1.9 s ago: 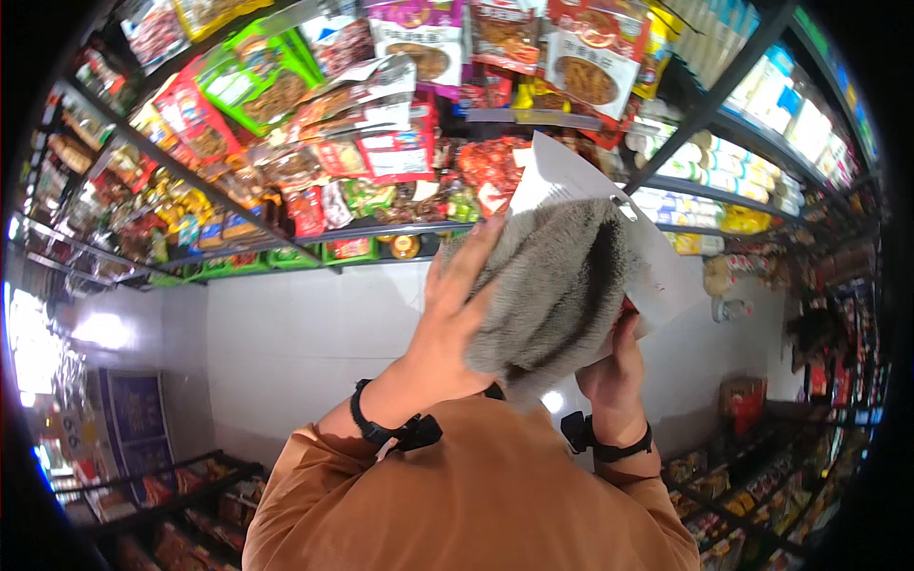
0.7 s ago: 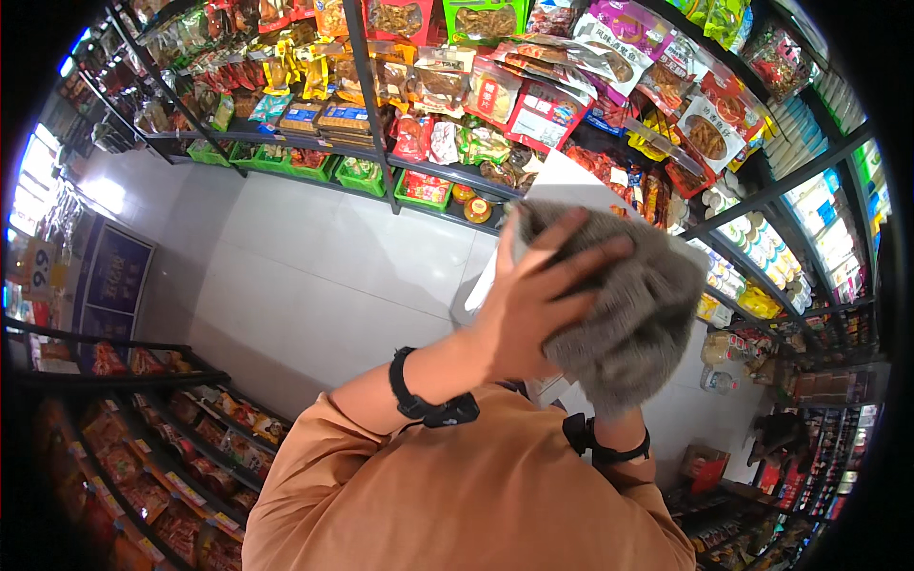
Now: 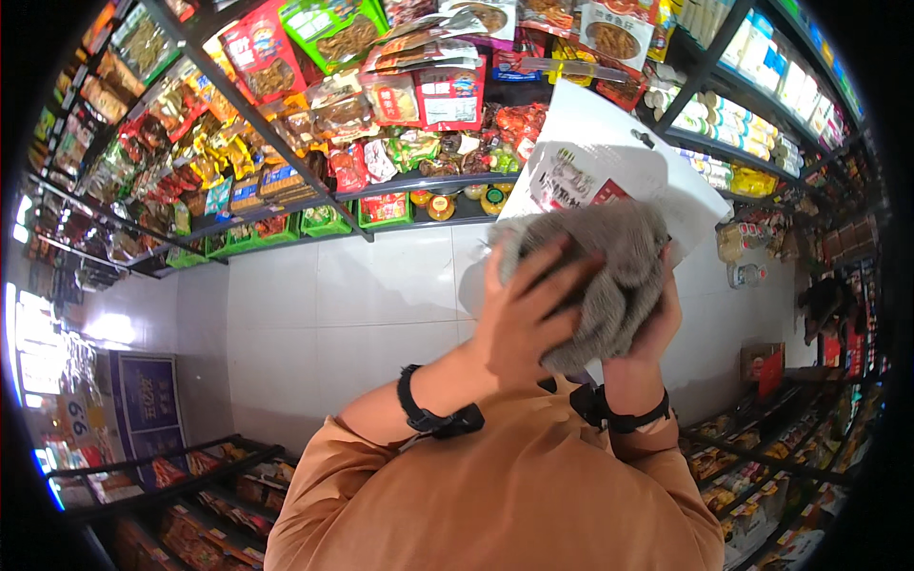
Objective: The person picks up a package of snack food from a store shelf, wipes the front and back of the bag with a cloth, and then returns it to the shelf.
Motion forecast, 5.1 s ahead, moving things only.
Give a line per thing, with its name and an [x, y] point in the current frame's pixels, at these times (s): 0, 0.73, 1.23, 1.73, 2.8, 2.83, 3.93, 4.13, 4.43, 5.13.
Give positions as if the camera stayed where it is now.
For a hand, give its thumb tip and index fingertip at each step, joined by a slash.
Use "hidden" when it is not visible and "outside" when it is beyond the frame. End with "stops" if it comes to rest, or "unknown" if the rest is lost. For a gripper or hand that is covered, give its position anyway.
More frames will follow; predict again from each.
grey cleaning cloth: [593, 278] [611, 191] [583, 171] [441, 156] [371, 121] [365, 119] [267, 199] [275, 206] [283, 213] [333, 167]
white and red snack bag: [600, 200] [630, 113] [600, 65] [550, 80] [419, 74] [412, 73] [390, 0] [402, 10] [409, 17] [420, 14]
left hand: [568, 330]/[573, 302] [606, 219]/[607, 186] [570, 200]/[575, 179] [472, 170]/[423, 161] [374, 146]/[371, 120] [365, 143]/[370, 119] [268, 212]/[254, 203] [276, 221]/[260, 211] [282, 234]/[267, 218] [332, 183]/[320, 169]
right hand: [674, 251]/[635, 216] [673, 175]/[628, 138] [649, 112]/[600, 100] [608, 93]/[565, 83] [482, 69]/[495, 25] [475, 69]/[476, 23] outside [436, 6]/outside [420, 28]/[409, 16] [509, 1]/outside

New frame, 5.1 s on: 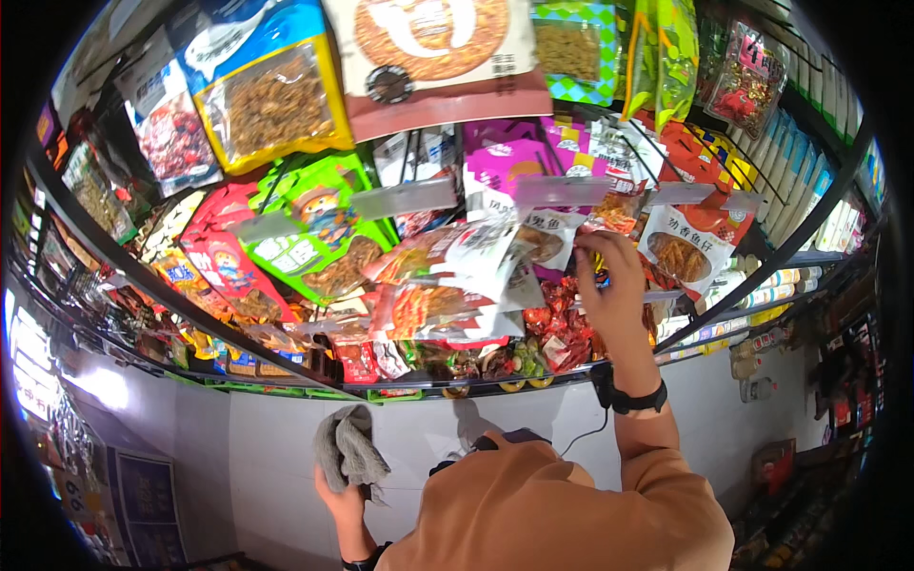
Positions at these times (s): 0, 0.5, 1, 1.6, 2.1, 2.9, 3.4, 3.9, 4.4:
grey cleaning cloth: [350, 450] [449, 437] [480, 476] [502, 435] [429, 428] [673, 526] [724, 536] [691, 541] outside
white and red snack bag: [623, 178] [600, 187] [638, 233] [668, 321] [564, 418] [701, 493] [748, 480] [705, 508] hidden
left hand: [351, 469]/[335, 452] [441, 446]/[422, 426] [475, 484]/[450, 468] [489, 448]/[471, 419] [425, 433]/[423, 388] [662, 560]/[668, 524] [727, 554]/[732, 515] outside/[682, 540] outside
right hand: [583, 257]/[586, 243] [629, 222]/[637, 208] [653, 239]/[666, 249] [697, 345]/[704, 348] [637, 436]/[632, 418] [672, 566]/[673, 535] [714, 560]/[701, 527] outside/[677, 540] outside

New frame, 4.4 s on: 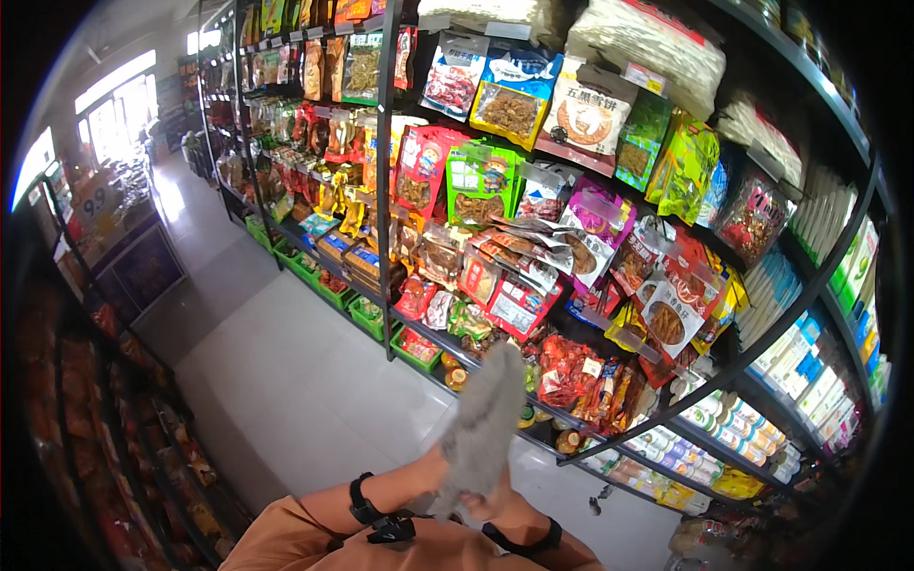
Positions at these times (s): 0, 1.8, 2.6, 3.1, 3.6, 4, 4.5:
grey cleaning cloth: [486, 421] [657, 447] [706, 461] [597, 441] [371, 351] [473, 388] [687, 484]
white and red snack bag: hidden [671, 393] [682, 491] [636, 409] [367, 332] [516, 344] [697, 498]
left hand: [513, 440]/[512, 378] [630, 488]/[651, 445] [685, 479]/[698, 443] [586, 475]/[609, 422] [386, 351]/[398, 329] [465, 408]/[482, 387] [658, 508]/[694, 479]
right hand: [450, 496]/[474, 426] [635, 451]/[635, 417] [699, 488]/[687, 463] [636, 435]/[629, 404] [335, 382]/[379, 310] [493, 371]/[526, 336] [674, 517]/[685, 486]

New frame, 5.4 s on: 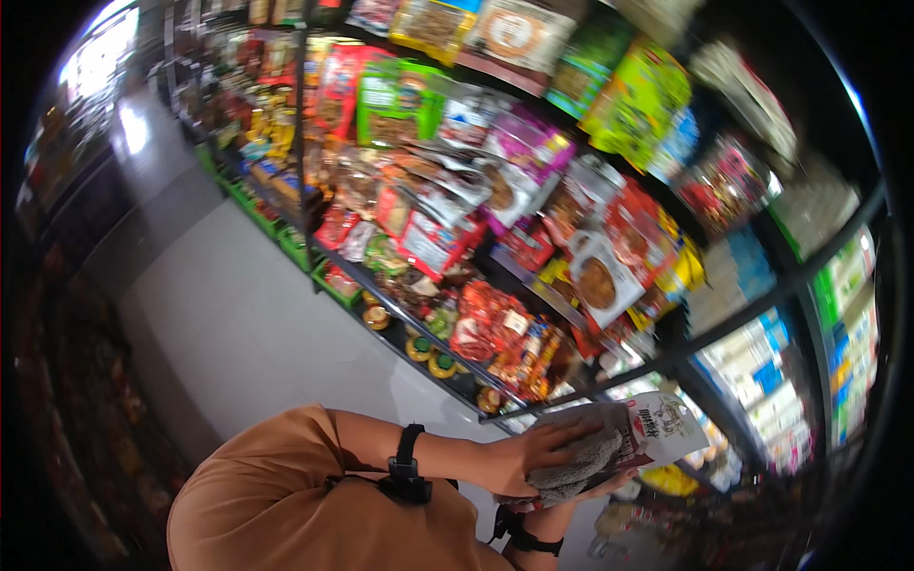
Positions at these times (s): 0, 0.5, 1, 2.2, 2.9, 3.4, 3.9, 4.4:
grey cleaning cloth: [576, 450] [314, 330] [188, 280] [580, 469] [306, 312] [218, 300] [428, 414] [561, 472]
white and red snack bag: [628, 443] [386, 290] [198, 297] [652, 443] [305, 285] [261, 270] [513, 415] [607, 469]
left hand: [555, 492]/[595, 450] [322, 383]/[333, 328] [200, 311]/[204, 267] [565, 506]/[599, 453] [316, 332]/[336, 292] [232, 308]/[235, 265] [420, 426]/[450, 402] [558, 487]/[588, 446]
right hand: [627, 478]/[621, 421] [376, 337]/[381, 283] [176, 377]/[201, 267] [587, 502]/[639, 460] [267, 371]/[315, 305] [269, 317]/[283, 288] [501, 443]/[565, 445] [577, 502]/[614, 462]

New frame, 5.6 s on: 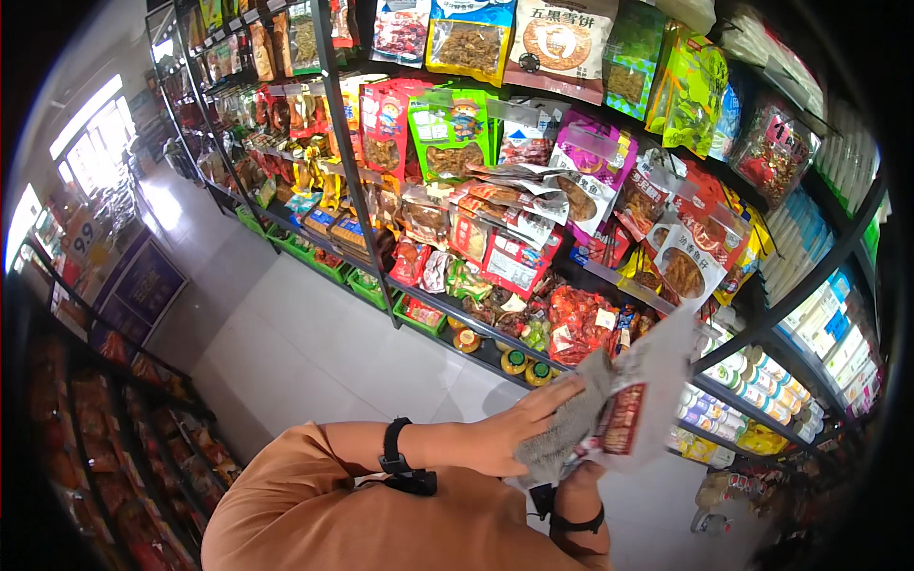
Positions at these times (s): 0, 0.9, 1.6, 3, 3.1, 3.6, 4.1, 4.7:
grey cleaning cloth: [568, 420] [721, 455] [679, 445] [621, 405] [618, 402] [558, 377] [408, 286] [355, 278]
white and red snack bag: [628, 407] [724, 456] [696, 427] [657, 369] [662, 377] [618, 375] [515, 258] [453, 179]
left hand: [543, 464]/[581, 409] [704, 490]/[734, 443] [657, 470]/[690, 436] [612, 454]/[633, 390] [620, 435]/[634, 376] [578, 376]/[568, 336] [392, 274]/[386, 270] [347, 266]/[340, 266]
right hand: [599, 449]/[622, 384] [697, 480]/[747, 440] [682, 450]/[708, 413] [679, 383]/[689, 363] [699, 399]/[711, 380] [650, 401]/[666, 373] [553, 246]/[541, 249] [466, 161]/[451, 173]

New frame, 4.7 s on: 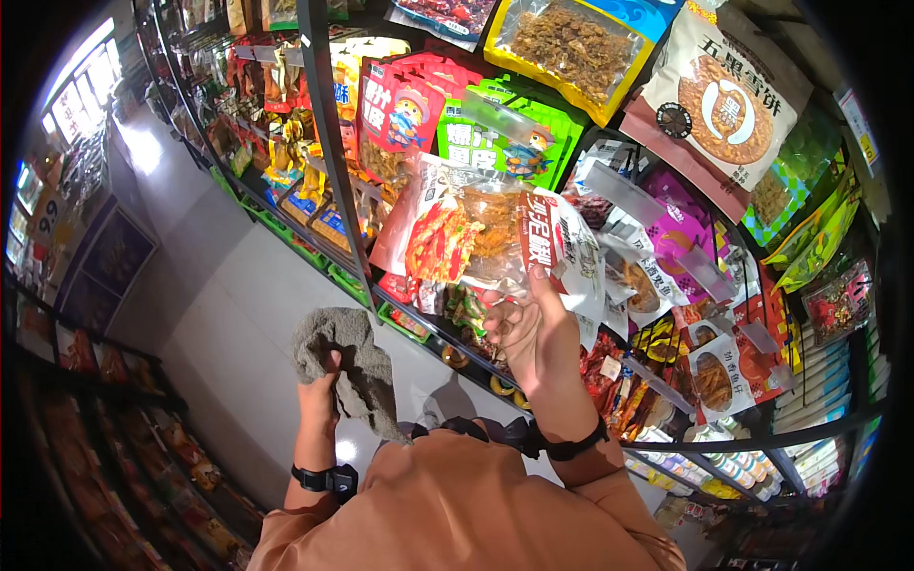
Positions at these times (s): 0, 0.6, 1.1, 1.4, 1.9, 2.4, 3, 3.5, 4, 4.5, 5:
grey cleaning cloth: [347, 364] [356, 354] [380, 356] [403, 363] [503, 395] [519, 463] [535, 491] outside outside outside outside
white and red snack bag: [493, 236] [595, 226] [589, 248] [581, 251] stops
white and red snack bag: hidden hidden hidden hidden [716, 294] [720, 310] [736, 460] outside outside outside outside
left hand: [335, 353]/[325, 340] [347, 342]/[338, 328] [378, 345]/[371, 329] [403, 353]/[393, 334] [506, 394]/[496, 369] [524, 466]/[510, 439] [537, 493]/[521, 471] outside/[518, 553] outside outside outside
right hand: [542, 269]/[507, 267] [611, 248]/[593, 238] [610, 281]/[593, 272] [634, 347]/[625, 334] [704, 324]/[705, 316] [696, 320]/[696, 313] [702, 467]/[706, 461] outside outside outside outside

